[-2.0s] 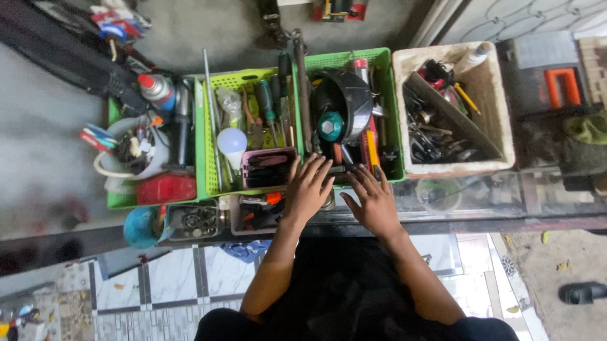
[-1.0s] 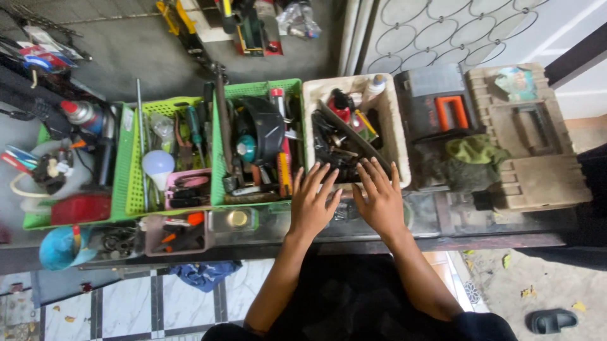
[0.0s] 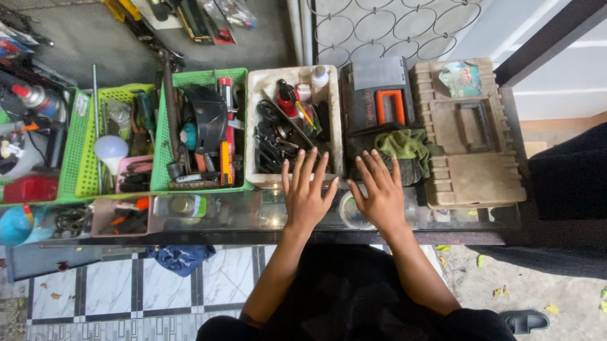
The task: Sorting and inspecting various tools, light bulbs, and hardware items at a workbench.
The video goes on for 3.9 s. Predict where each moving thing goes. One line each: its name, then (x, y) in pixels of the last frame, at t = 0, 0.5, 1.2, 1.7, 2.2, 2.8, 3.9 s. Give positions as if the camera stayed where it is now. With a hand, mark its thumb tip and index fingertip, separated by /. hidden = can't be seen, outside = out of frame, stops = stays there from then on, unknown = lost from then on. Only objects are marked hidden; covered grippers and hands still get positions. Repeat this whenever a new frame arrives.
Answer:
beige toolbox lid: (467, 133) (467, 133) (467, 133) (467, 133) (474, 136) (495, 119) (595, 107)
left hand: (336, 178)/(325, 155) (336, 189)/(328, 164) (435, 187)/(436, 160) (450, 165)/(449, 138) (448, 156)/(438, 132) (473, 170)/(471, 146) (556, 223)/(581, 185)
right hand: (350, 180)/(358, 157) (351, 189)/(360, 168) (443, 183)/(460, 158) (458, 212)/(479, 153) (474, 216)/(481, 154) (510, 212)/(539, 138) outside

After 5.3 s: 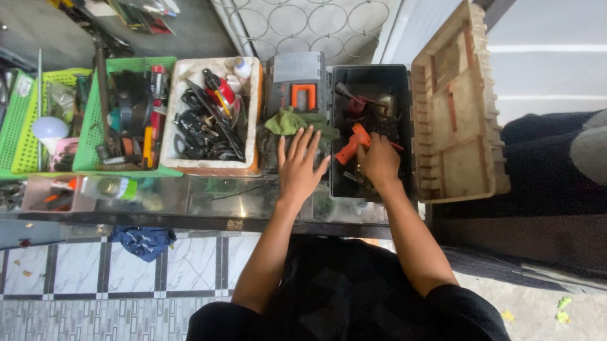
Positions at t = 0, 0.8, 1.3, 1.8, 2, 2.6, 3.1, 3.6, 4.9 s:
orange soldering gun: (356, 140) (368, 146) (382, 143) (366, 150) (367, 156) (371, 156) (367, 158) (361, 156) (284, 164)
left hand: (329, 157)/(317, 132) (328, 159)/(319, 136) (355, 182)/(354, 158) (346, 195)/(339, 172) (342, 197)/(339, 176) (348, 208)/(342, 184) (345, 207)/(339, 186) (337, 198)/(333, 186) (252, 147)/(261, 141)
right hand: (359, 146)/(371, 138) (379, 143)/(385, 136) (404, 144)/(408, 134) (390, 155)/(397, 134) (372, 169)/(359, 152) (367, 158)/(354, 150) (375, 152)/(351, 160) (364, 151)/(344, 157) (296, 163)/(269, 147)

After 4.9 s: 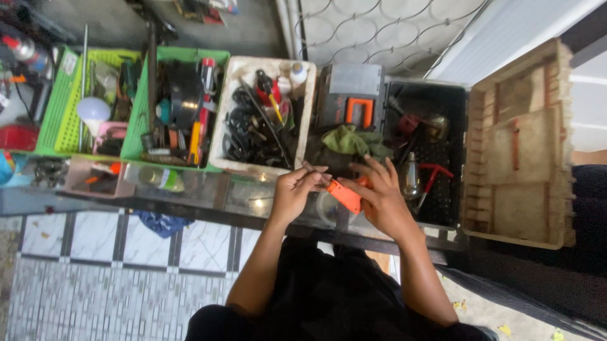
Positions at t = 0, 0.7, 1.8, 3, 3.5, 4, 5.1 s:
orange soldering gun: (346, 194) (337, 206) (327, 221) (336, 222) stops
clear filament light bulb: (412, 178) (412, 178) (412, 178) (412, 178) (412, 178) (404, 171) (372, 199)
left hand: (317, 174)/(324, 168) (296, 209)/(302, 204) (290, 226)/(286, 217) (337, 217)/(337, 198) (386, 208)/(389, 188) (390, 198)/(392, 182) (342, 192)/(346, 179)
right hand: (363, 197)/(340, 180) (344, 215)/(351, 202) (336, 228)/(339, 225) (354, 221)/(362, 208) (413, 201)/(434, 189) (397, 191)/(419, 182) (381, 230)/(395, 196)

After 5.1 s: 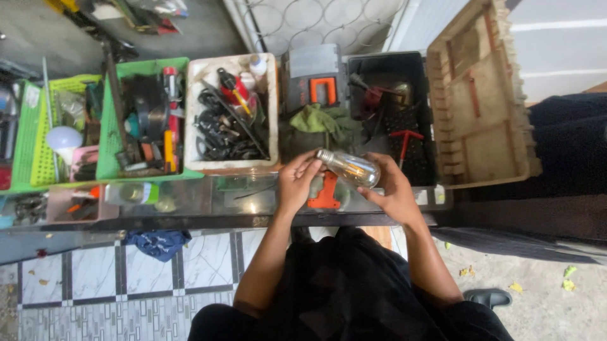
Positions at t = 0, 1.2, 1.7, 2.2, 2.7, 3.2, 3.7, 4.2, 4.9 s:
clear filament light bulb: (351, 168) (294, 187) stops
red T-handle wrench: (404, 146) (404, 146) (404, 146) (404, 146) (404, 146) (398, 145) (393, 135) (396, 142) (316, 172)
left hand: (318, 163)/(319, 150) (273, 194)/(268, 186) (276, 192)/(269, 181) (314, 190)/(311, 172) (343, 182)/(340, 163) (362, 176)/(361, 158) (368, 177)/(366, 162) (369, 179)/(360, 152) (267, 193)/(266, 185)
right hand: (359, 191)/(367, 157) (296, 201)/(305, 176) (302, 200)/(308, 181) (325, 186)/(329, 171) (370, 169)/(378, 153) (389, 163)/(398, 166) (390, 150)/(397, 155) (386, 145)/(388, 143) (317, 174)/(315, 166)

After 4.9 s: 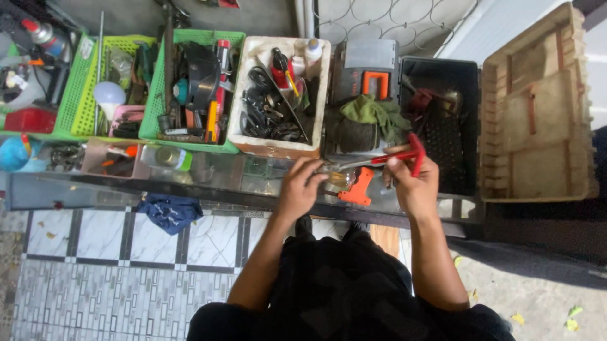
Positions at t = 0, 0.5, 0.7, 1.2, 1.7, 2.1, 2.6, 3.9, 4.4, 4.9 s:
red T-handle wrench: (381, 160) (334, 181) (318, 185) (312, 188) stops
left hand: (325, 174)/(324, 165) (290, 181)/(291, 172) (278, 182)/(280, 176) (276, 184)/(278, 176) (279, 185)/(280, 177) (283, 186)/(283, 175) (301, 181)/(298, 162) (377, 171)/(380, 147) (405, 164)/(410, 138) (427, 164)/(431, 137)
right hand: (391, 159)/(389, 152) (361, 188)/(349, 187) (340, 186)/(335, 186) (328, 192)/(333, 190) (327, 195)/(334, 189) (327, 193)/(334, 187) (326, 189)/(335, 173) (398, 174)/(414, 155) (432, 162)/(461, 143) (444, 161)/(474, 139)

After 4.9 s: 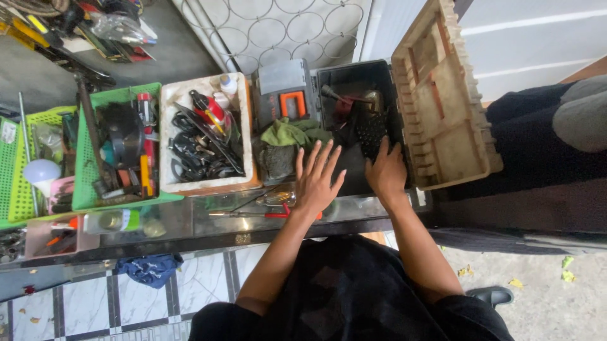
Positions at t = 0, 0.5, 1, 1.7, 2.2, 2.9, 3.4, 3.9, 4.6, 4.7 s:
black laptop keyboard: (373, 135) (369, 136) (364, 137) (357, 133) (297, 171) (252, 206) (224, 206) (206, 218) (205, 213) (205, 212)
left hand: (344, 172)/(338, 147) (350, 174)/(343, 150) (349, 176)/(342, 156) (315, 186)/(310, 170) (240, 195)/(239, 188) (184, 226)/(187, 225) (164, 215)/(156, 204) (172, 226)/(165, 215) (187, 221)/(173, 206) (188, 222)/(174, 207)
right hand: (368, 162)/(387, 136) (373, 156)/(388, 133) (380, 146)/(384, 146) (364, 151)/(365, 156) (323, 172)/(327, 167) (285, 197)/(283, 184) (257, 213)/(261, 212) (225, 232)/(235, 221) (217, 229)/(231, 209) (218, 228)/(234, 208)

